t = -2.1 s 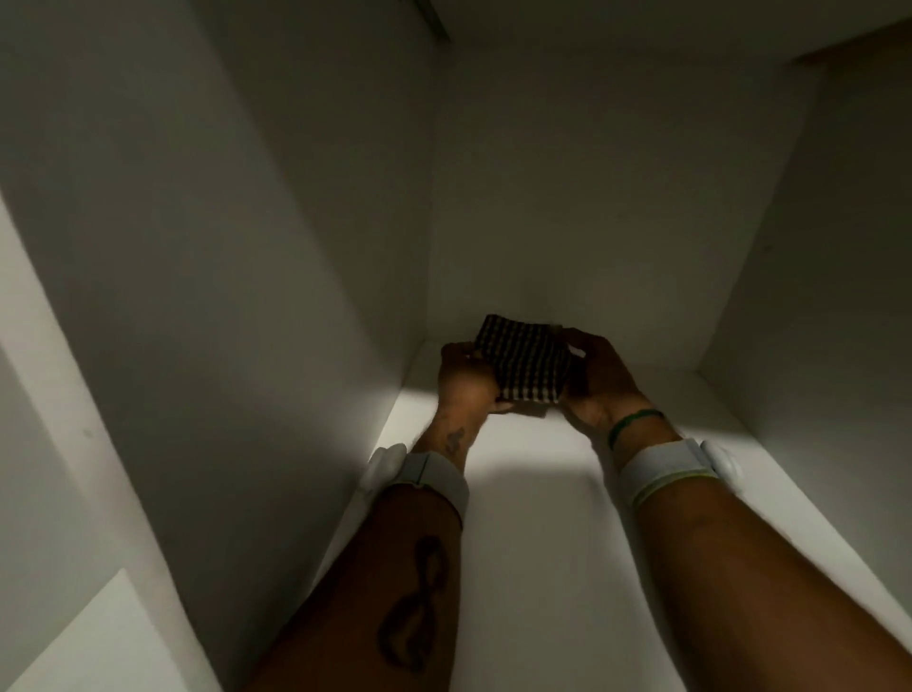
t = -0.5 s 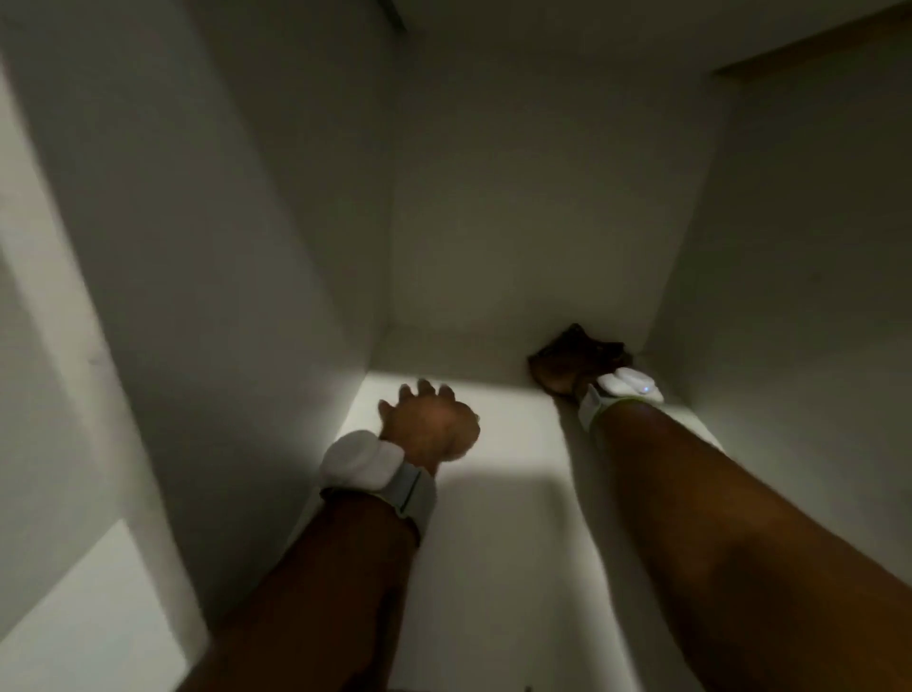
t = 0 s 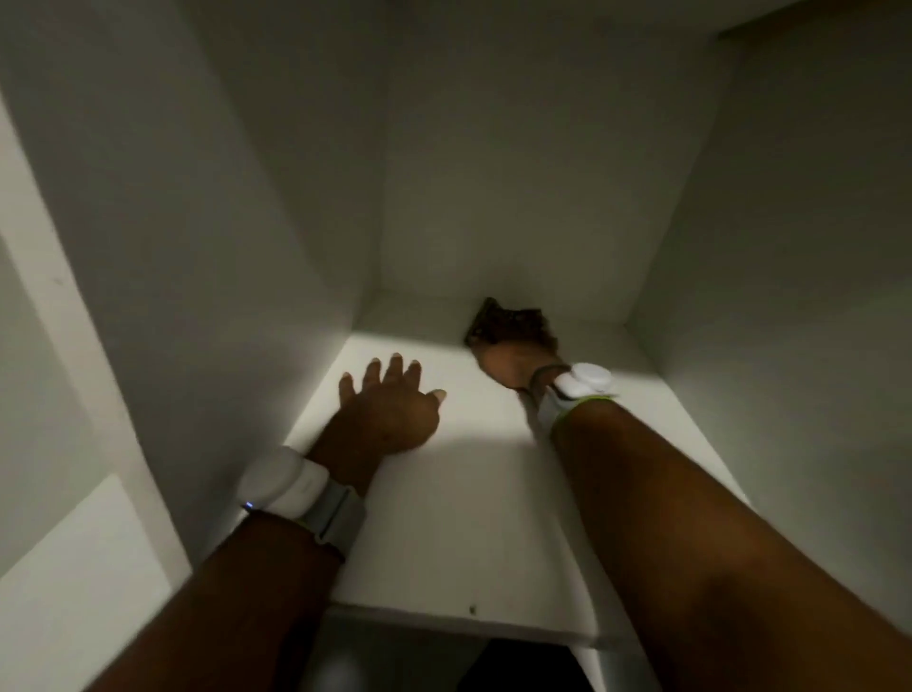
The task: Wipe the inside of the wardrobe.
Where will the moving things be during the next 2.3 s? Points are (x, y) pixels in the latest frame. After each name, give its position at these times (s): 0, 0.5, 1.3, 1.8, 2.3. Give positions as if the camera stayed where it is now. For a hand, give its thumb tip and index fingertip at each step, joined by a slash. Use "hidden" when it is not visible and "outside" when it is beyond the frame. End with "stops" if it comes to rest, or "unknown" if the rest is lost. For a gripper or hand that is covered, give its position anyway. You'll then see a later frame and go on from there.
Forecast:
checkered brown cloth: (510, 327) (482, 328) (535, 359) (589, 391) (395, 402)
left hand: (438, 384)/(415, 358) (461, 433)/(433, 390) (456, 460)/(431, 412) (440, 538)/(424, 452) (397, 566)/(395, 529)
right hand: (473, 338)/(492, 311) (447, 349)/(458, 348) (480, 370)/(525, 353) (557, 416)/(564, 373) (352, 432)/(367, 389)

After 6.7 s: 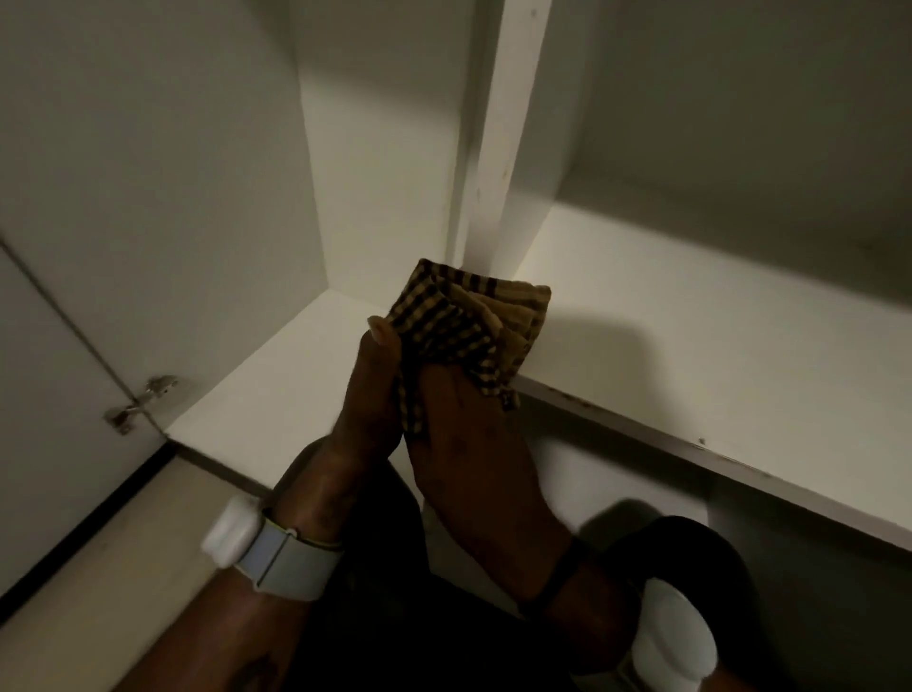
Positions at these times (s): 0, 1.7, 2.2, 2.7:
checkered brown cloth: (463, 328) hidden hidden (591, 602)
left hand: (441, 328)/(457, 369) (323, 472)/(316, 477) unknown

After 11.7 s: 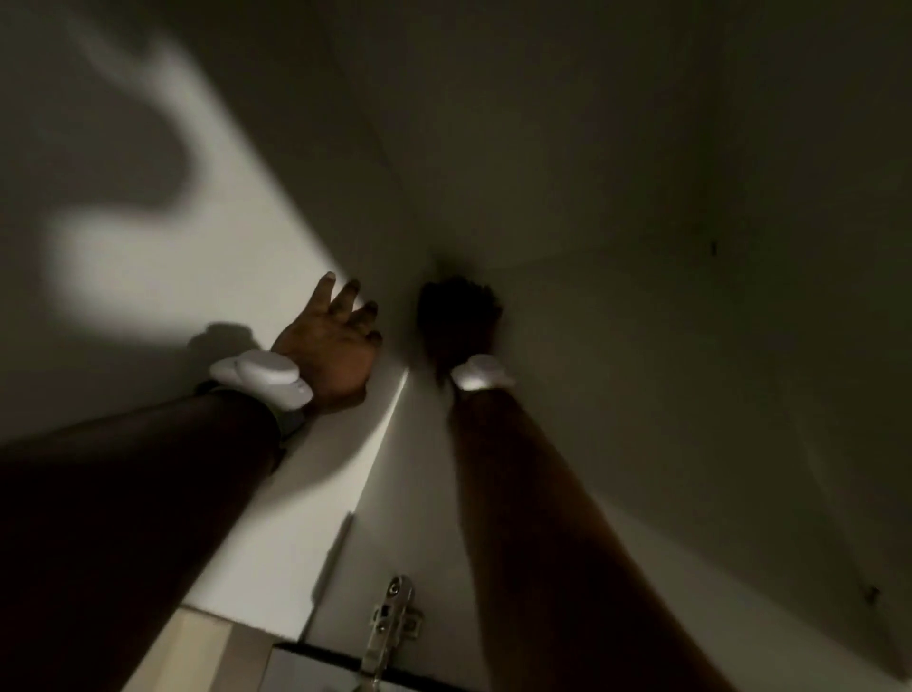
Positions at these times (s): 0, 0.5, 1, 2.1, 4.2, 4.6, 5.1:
checkered brown cloth: hidden (429, 352) (566, 366) (586, 470) (446, 324) (375, 518) (323, 354)

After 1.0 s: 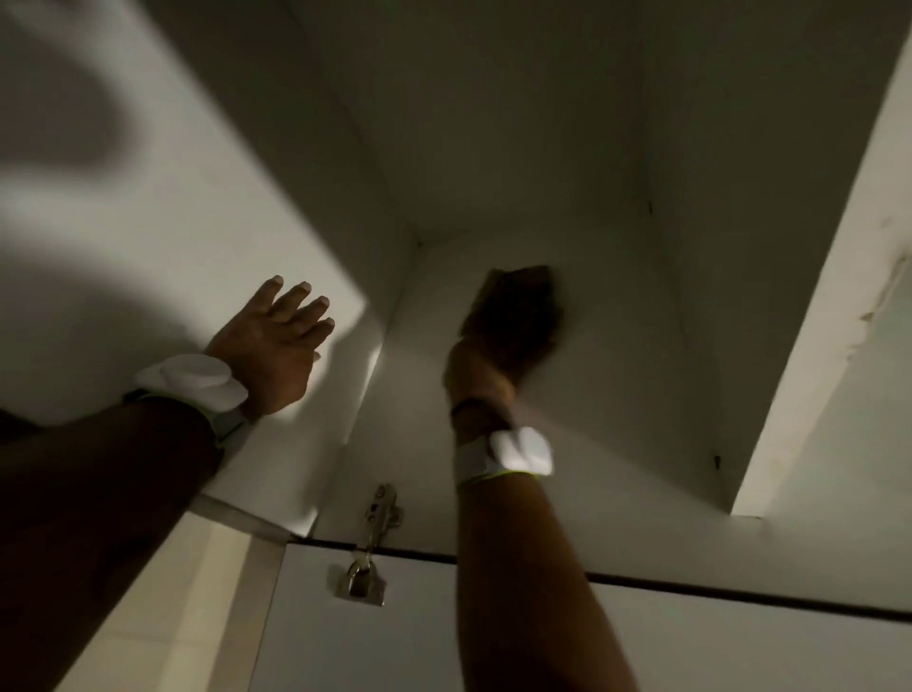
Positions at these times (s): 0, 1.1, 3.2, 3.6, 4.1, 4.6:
checkered brown cloth: (514, 314) (524, 393) (419, 285) (361, 444) (309, 307) (303, 277)
left hand: (307, 354)/(314, 322) (293, 403)/(296, 348) (286, 413)/(294, 380) (266, 403)/(289, 393) (260, 293)/(253, 249) (282, 283)/(237, 221)
right hand: (481, 331)/(505, 291) (493, 461)/(511, 420) (383, 297)/(411, 290) (306, 496)/(327, 458) (257, 303)/(288, 291) (325, 330)/(343, 306)

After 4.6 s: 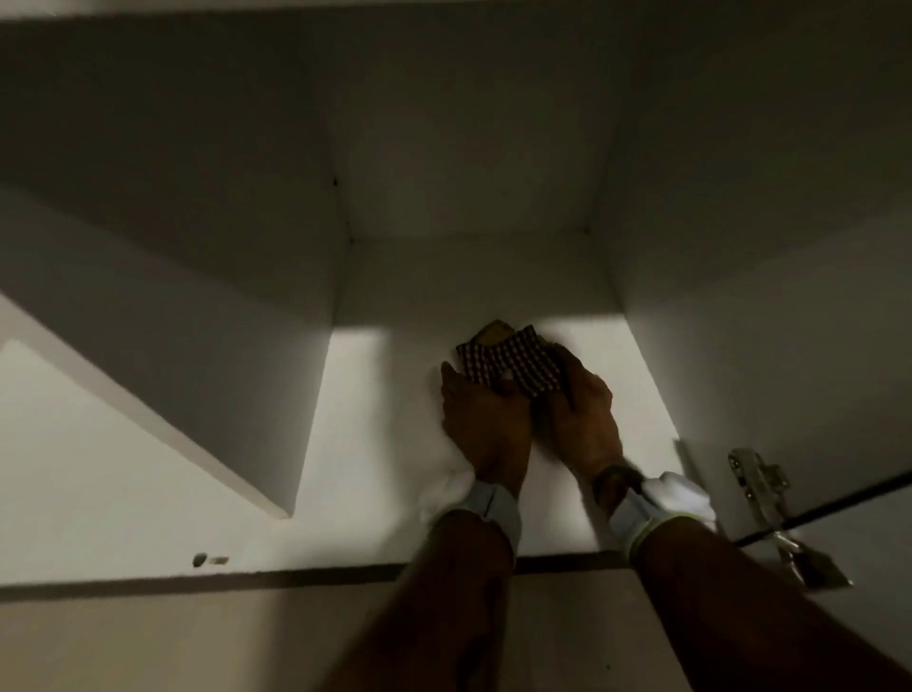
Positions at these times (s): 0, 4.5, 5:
checkered brown cloth: (509, 360) (296, 201) (323, 340)
right hand: (552, 377)/(553, 348) (342, 405)/(363, 370) (327, 426)/(351, 373)

